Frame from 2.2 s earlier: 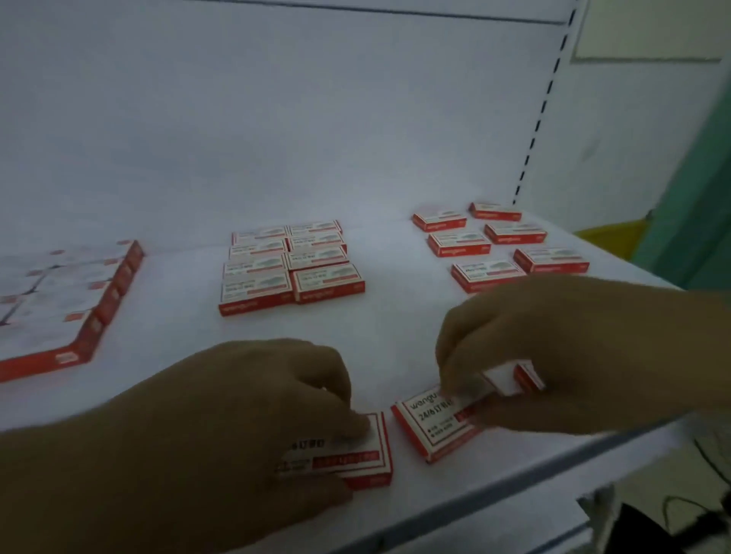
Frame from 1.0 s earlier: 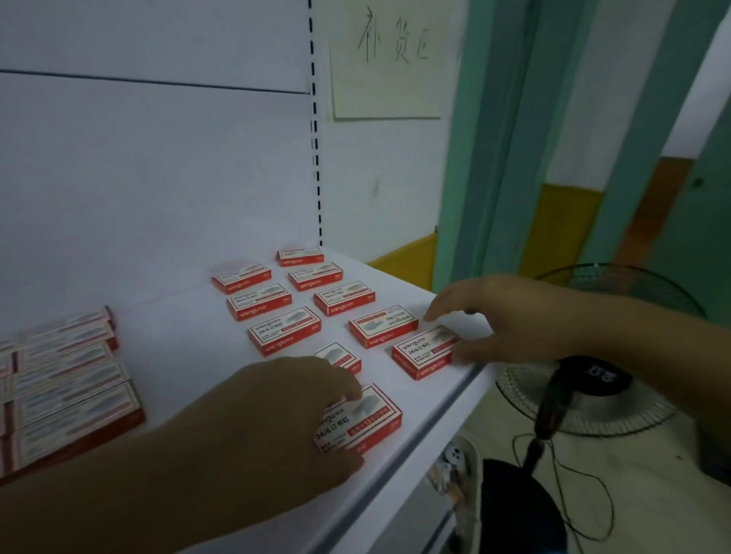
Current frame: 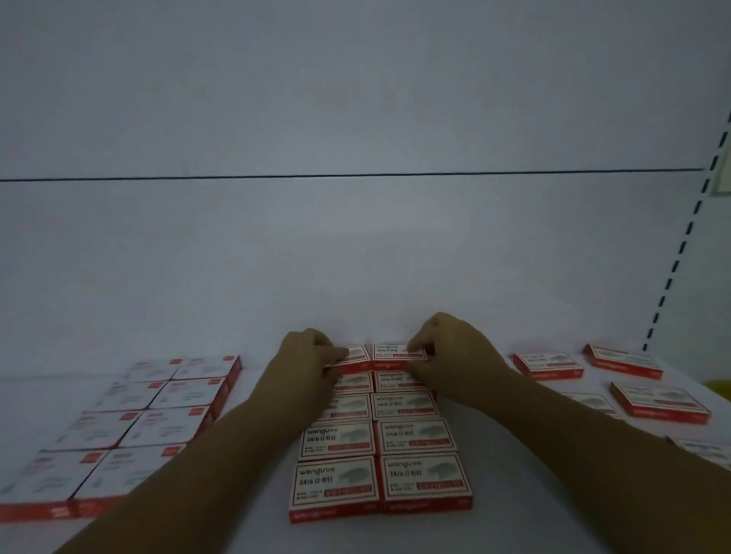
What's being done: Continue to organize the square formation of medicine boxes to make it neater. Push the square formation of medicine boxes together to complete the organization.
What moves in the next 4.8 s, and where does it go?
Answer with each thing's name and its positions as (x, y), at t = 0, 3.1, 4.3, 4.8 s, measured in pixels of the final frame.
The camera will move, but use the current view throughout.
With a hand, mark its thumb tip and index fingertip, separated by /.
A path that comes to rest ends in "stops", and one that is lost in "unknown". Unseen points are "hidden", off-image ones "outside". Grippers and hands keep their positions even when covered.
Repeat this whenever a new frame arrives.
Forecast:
small red and white box: hidden (483, 451) (347, 373) (347, 373)
small red and white box: hidden (624, 487) (408, 371) (408, 371)
small red and white box: hidden hidden (629, 475) (340, 407)
small red and white box: (702, 451) hidden (717, 462) (419, 400)
left hand: (348, 364)/(353, 348) (465, 457)/(467, 417) (630, 488)/(608, 422) (334, 415)/(338, 388)
right hand: (402, 358)/(407, 343) (646, 531)/(623, 470) outside/(704, 441) (414, 402)/(415, 374)

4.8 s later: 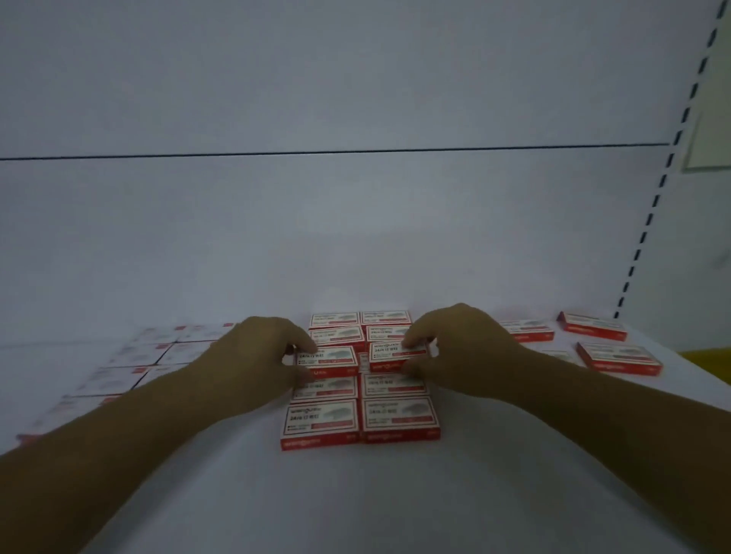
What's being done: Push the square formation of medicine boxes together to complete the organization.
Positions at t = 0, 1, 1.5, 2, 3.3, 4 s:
small red and white box: (556, 356) (545, 366) (332, 383) hidden (329, 374) (329, 374)
small red and white box: (618, 358) (597, 360) (402, 377) hidden (395, 371) (395, 371)
small red and white box: (527, 330) (527, 330) (527, 330) (527, 330) (332, 408) (319, 410)
small red and white box: (592, 326) (592, 326) (592, 326) (588, 325) (408, 403) (402, 405)
left hand: (321, 367)/(326, 345) (535, 366)/(539, 340) (326, 398)/(340, 368) (516, 367)/(514, 337) (325, 434)/(348, 394) (304, 322)/(316, 335)
right hand: (392, 355)/(396, 334) (604, 373)/(598, 347) (406, 386)/(400, 360) (611, 343)/(583, 314) (394, 428)/(387, 379) (387, 327)/(393, 320)

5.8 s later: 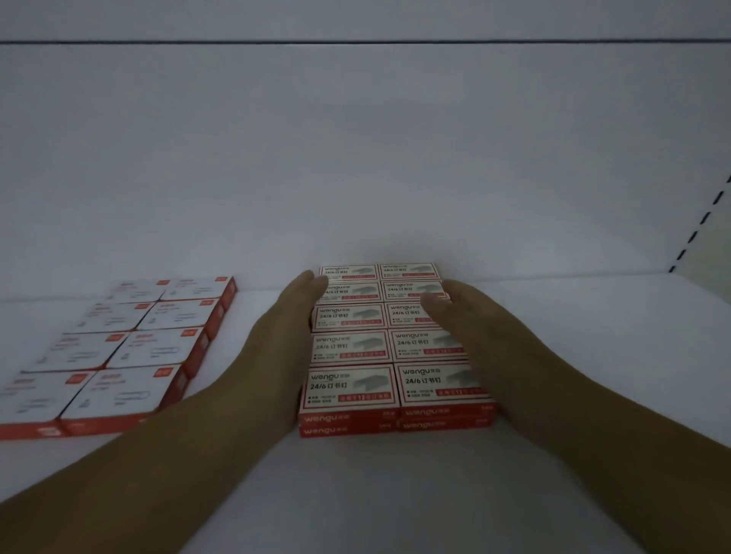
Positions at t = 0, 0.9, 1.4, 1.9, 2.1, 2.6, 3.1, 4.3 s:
left hand: (316, 270)/(336, 271) (60, 217)/(81, 220) unknown
right hand: (424, 281)/(418, 283) (239, 242)/(269, 224) (159, 281)/(210, 277) (67, 266)/(195, 214) (348, 386)/(391, 235) unknown

